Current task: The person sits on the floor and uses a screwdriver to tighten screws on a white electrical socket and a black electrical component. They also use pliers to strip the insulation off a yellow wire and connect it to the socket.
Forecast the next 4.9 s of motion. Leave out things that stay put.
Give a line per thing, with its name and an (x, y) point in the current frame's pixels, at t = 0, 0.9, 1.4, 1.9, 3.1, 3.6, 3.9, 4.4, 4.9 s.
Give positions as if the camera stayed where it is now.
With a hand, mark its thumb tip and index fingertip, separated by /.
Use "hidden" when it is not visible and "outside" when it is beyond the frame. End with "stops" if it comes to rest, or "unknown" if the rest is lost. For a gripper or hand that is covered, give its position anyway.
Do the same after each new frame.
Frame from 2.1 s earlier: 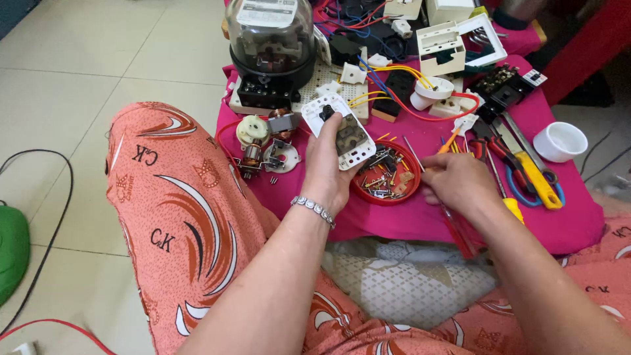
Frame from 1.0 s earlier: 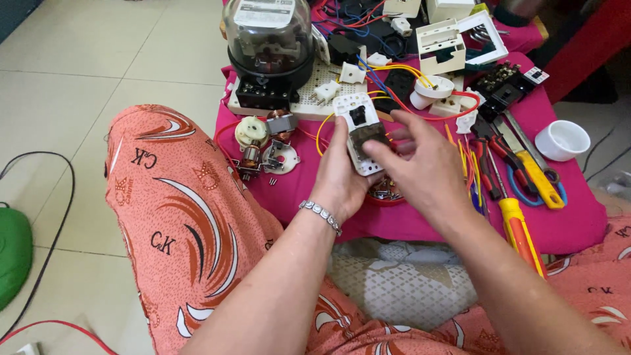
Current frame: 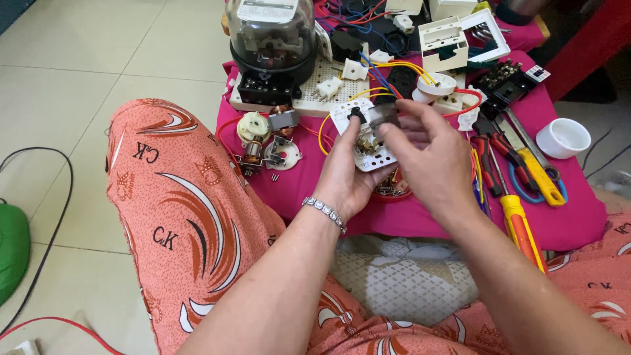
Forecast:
white socket plate: (363, 134) (363, 132) (365, 137) (363, 134) (385, 138) (387, 134) (378, 136) stops
dark translucent socket cover: (383, 114) (510, 161) stops
small brass contact: (367, 148) (377, 152) (386, 161) hidden hidden hidden hidden hidden hidden
small brass contact: hidden (372, 127) (375, 130) (371, 126) (394, 135) (399, 146) (510, 154) (507, 157) (505, 166)
left hand: (356, 109)/(364, 119) (375, 139)/(366, 126) (372, 128)/(364, 125) (370, 126)/(361, 122) (393, 142)/(390, 127) (419, 157)/(398, 132) (393, 143)/(384, 131) (391, 145)/(382, 132) (356, 118)/(381, 123)
right hand: (382, 132)/(396, 105) (529, 155)/(529, 154) (395, 156)/(395, 131) (424, 145)/(431, 138) (430, 126)/(428, 115) (408, 134)/(412, 128) (520, 141)/(525, 137) (517, 148)/(520, 147) (522, 134)/(527, 132)

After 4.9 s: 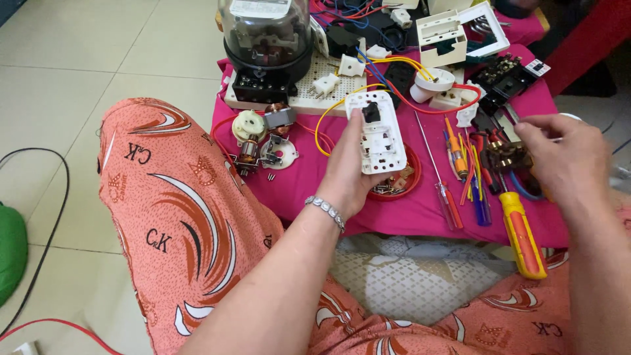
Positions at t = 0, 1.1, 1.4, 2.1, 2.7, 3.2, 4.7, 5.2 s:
white socket plate: (376, 132) (543, 118) (547, 94) (513, 67) stops
white lamp holder with yellow wires: (432, 84) (432, 84) (432, 84) (432, 84) (433, 79) (459, 35) hidden hidden
white plug with yellow wires: (351, 66) (351, 66) (351, 66) (351, 66) (351, 66) (367, 57) (370, 72) (370, 72)
black breaker with blue wires: (342, 40) (342, 40) (342, 40) (342, 40) (342, 40) (342, 40) (342, 40) (362, 29)
left hand: (354, 114)/(380, 118) (372, 125)/(378, 112) (364, 123)/(368, 111) (351, 115)/(351, 97) (346, 108)/(347, 90) (342, 103)/(342, 84) (340, 96)/(339, 76) (339, 98)/(341, 79)
right hand: (525, 128)/(530, 126) (577, 134)/(572, 135) (575, 107)/(570, 109) (540, 70)/(549, 66) (440, 93)/(451, 74) (464, 50)/(472, 39) (405, 61)/(414, 68) (418, 46)/(409, 32)

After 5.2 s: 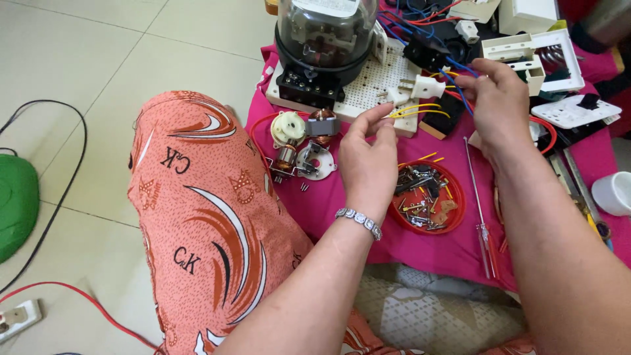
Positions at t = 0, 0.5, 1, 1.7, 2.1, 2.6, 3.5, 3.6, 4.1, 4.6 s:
long red-handled screwdriver: (482, 220) (482, 220) (482, 220) (482, 220) (490, 237) (487, 238) (503, 274) (498, 278) (499, 275) (496, 287)
black breaker with blue wires: (425, 53) (417, 60) (431, 66) (461, 158) (398, 149) (398, 160) (405, 156) (406, 155) (423, 162) (434, 166)
left hand: (387, 131)/(393, 110) (386, 133)/(391, 112) (390, 132)/(394, 118) (438, 153)/(453, 156) (428, 160)/(383, 139) (430, 173)/(386, 152) (385, 145)/(402, 163) (385, 145)/(407, 160) (400, 145)/(410, 164) (422, 151)/(419, 151)
right hand: (483, 81)/(475, 62) (469, 91)/(467, 78) (488, 123)/(476, 99) (490, 249)/(471, 209) (497, 255)/(502, 244) (501, 253)/(488, 237) (516, 306)/(499, 278) (516, 312)/(494, 283) (519, 305)/(499, 274) (526, 294)/(502, 301)

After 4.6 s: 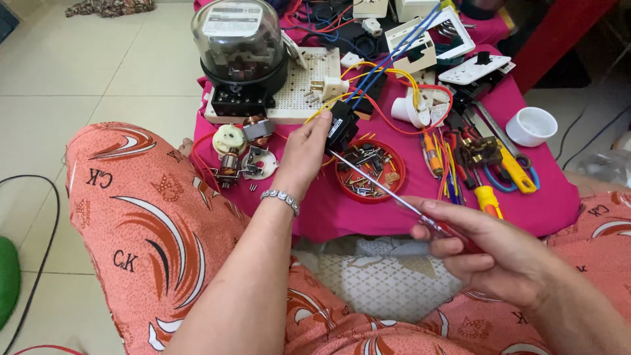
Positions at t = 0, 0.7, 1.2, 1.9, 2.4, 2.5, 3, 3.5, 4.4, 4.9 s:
long red-handled screwdriver: (419, 214) (403, 211) (398, 210) (402, 197) (400, 200) (401, 200) (406, 201) (401, 197) (394, 194) (385, 190)
black breaker with blue wires: (340, 126) (333, 115) (331, 114) (334, 122) (334, 123) (333, 123) (334, 122) (341, 124) stops
left hand: (325, 115)/(333, 121) (318, 103)/(325, 115) (315, 101)/(323, 120) (318, 111)/(324, 120) (320, 111)/(326, 121) (320, 111)/(324, 119) (320, 111)/(325, 118) (329, 114)/(329, 118) stops
right hand: (434, 208)/(420, 221) (414, 200)/(394, 213) (407, 205)/(379, 193) (419, 200)/(402, 198) (415, 212)/(406, 223) (415, 215)/(404, 210) (413, 215)/(399, 205) (410, 212)/(409, 224) (402, 210)/(405, 210) (399, 200)/(397, 204)

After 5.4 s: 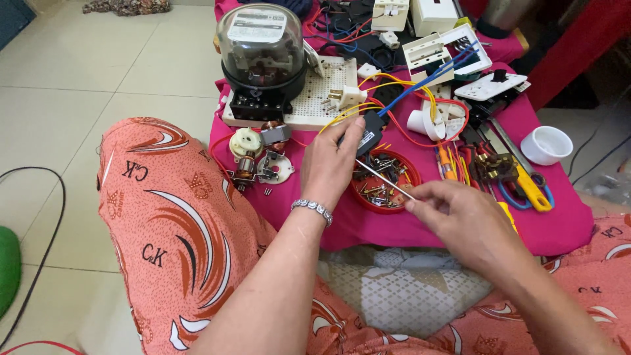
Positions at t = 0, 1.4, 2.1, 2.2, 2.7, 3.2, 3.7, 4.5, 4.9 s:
long red-handled screwdriver: (408, 196) (379, 175) (398, 174) (440, 169) (498, 173) (398, 195) (402, 187) (405, 189) (407, 193)
black breaker with blue wires: (369, 133) (337, 112) (321, 113) (322, 115) (328, 122) (344, 126) (356, 126) (361, 127) (362, 128)
short blue wire: hidden (357, 195) (382, 195) (423, 194) hidden hidden hidden hidden hidden
left hand: (359, 124)/(357, 122) (313, 107)/(340, 125) (297, 110)/(323, 125) (300, 118)/(331, 124) (305, 122)/(335, 132) (320, 121)/(341, 138) (333, 118)/(354, 137) (338, 118)/(358, 135) (339, 120)/(355, 124)
right hand: (412, 207)/(411, 207) (378, 196)/(370, 194) (390, 206)/(390, 207) (429, 192)/(429, 193) (491, 183)/(502, 175) (411, 206)/(403, 194) (412, 198)/(406, 188) (416, 199)/(418, 206) (419, 202)/(415, 213)

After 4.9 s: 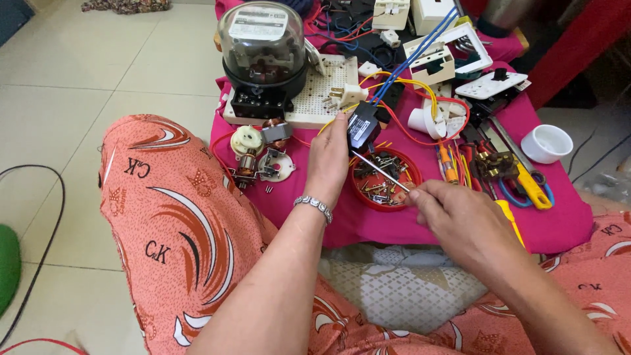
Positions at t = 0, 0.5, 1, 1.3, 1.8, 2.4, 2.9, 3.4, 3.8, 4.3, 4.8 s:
long red-handled screwdriver: (406, 189) (403, 192) (406, 193) (404, 189) (404, 189) (406, 192) (409, 204) (407, 201) (415, 222) (418, 233) (403, 201)
black breaker with blue wires: (362, 125) (364, 126) (367, 126) (369, 124) (369, 126) (370, 127) (375, 127) (380, 126) (383, 126) (355, 118) (335, 119)
left hand: (340, 116)/(355, 121) (342, 117)/(356, 121) (343, 117)/(359, 123) (345, 116)/(360, 123) (346, 118)/(362, 120) (349, 118)/(360, 119) (356, 115)/(374, 123) (362, 117)/(368, 117) (367, 115)/(379, 131) (335, 107)/(355, 130) (311, 113)/(334, 130)
right hand: (419, 198)/(414, 209) (404, 203)/(409, 211) (407, 209)/(410, 208) (416, 198)/(408, 211) (415, 199)/(408, 207) (408, 205)/(405, 208) (412, 198)/(398, 208) (404, 198)/(385, 208) (411, 201)/(382, 205) (403, 216)/(387, 214) (410, 207)/(394, 202)

